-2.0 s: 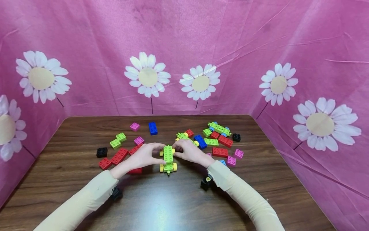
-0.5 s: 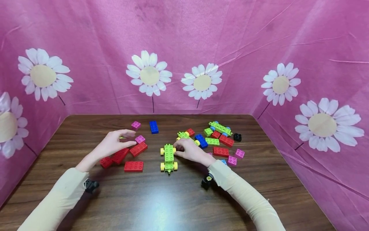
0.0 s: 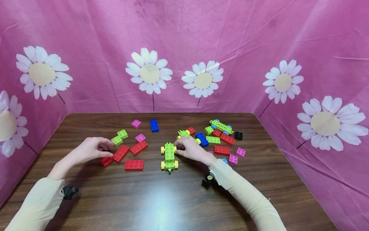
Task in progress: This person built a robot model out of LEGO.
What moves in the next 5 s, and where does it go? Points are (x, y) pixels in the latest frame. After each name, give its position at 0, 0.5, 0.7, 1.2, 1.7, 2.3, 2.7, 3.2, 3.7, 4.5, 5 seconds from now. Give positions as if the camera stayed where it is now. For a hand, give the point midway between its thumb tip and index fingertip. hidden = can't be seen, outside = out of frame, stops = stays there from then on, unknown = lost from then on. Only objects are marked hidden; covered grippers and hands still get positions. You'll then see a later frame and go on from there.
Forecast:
small red square brick: (107, 160) (107, 160) (107, 160) (106, 148) (130, 140) (157, 141) (166, 144) (168, 145) stops
left hand: (115, 152) (110, 163) (109, 163) (110, 149) (133, 142) (161, 143) (170, 145) (173, 146) stops

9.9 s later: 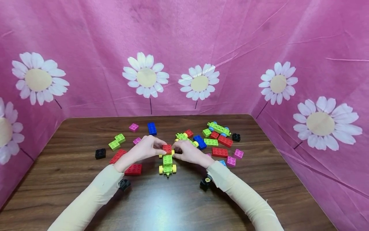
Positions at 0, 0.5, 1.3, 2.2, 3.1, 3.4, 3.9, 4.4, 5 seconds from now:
green wheeled base with green bricks on top: (167, 161) (167, 161) (167, 161) (166, 159) (165, 152) (165, 150) (165, 148) (165, 145) (166, 140)
small red square brick: (167, 149) (167, 149) (166, 149) (166, 147) (166, 140) (166, 138) (166, 137) (166, 134) (167, 129)
flat green base with yellow wheels: (185, 139) (185, 139) (186, 143) (185, 149) (186, 153) (186, 156) (186, 158) (183, 162) (182, 163)
left hand: (169, 150) (169, 150) (169, 151) (168, 148) (167, 140) (167, 138) (167, 136) (167, 134) (167, 128)
right hand: (174, 154) (178, 150) (188, 142) (187, 144) (188, 148) (189, 150) (189, 152) (186, 155) (184, 156)

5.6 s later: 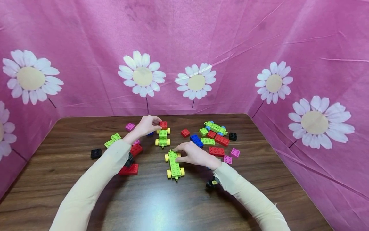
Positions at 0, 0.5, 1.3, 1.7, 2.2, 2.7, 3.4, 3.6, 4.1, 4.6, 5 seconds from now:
left hand: (164, 125) (164, 123) (164, 123) (162, 125) (163, 139) (166, 154) (167, 158) stops
right hand: (176, 157) (173, 158) (174, 158) (174, 158) (174, 158) (175, 158) (175, 158) (179, 154) (198, 148) (205, 158) (203, 159)

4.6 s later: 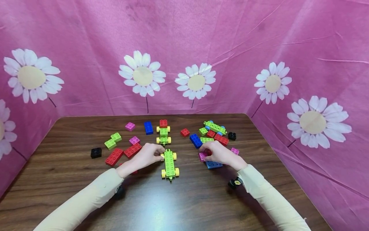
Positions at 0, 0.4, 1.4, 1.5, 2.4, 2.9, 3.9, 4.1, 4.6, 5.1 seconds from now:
small pink square brick: (203, 156) (201, 156) (191, 151) (190, 151) (177, 155) (174, 156) (171, 157) stops
right hand: (204, 157) (203, 158) (193, 152) (191, 152) (178, 157) (175, 159) (172, 159) stops

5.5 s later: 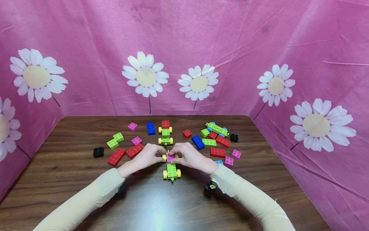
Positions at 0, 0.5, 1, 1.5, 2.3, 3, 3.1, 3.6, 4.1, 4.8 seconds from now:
right hand: (172, 161) (172, 160) (172, 161) (174, 160) (174, 160) (174, 160) (174, 160) (178, 156) (199, 138) (212, 142)

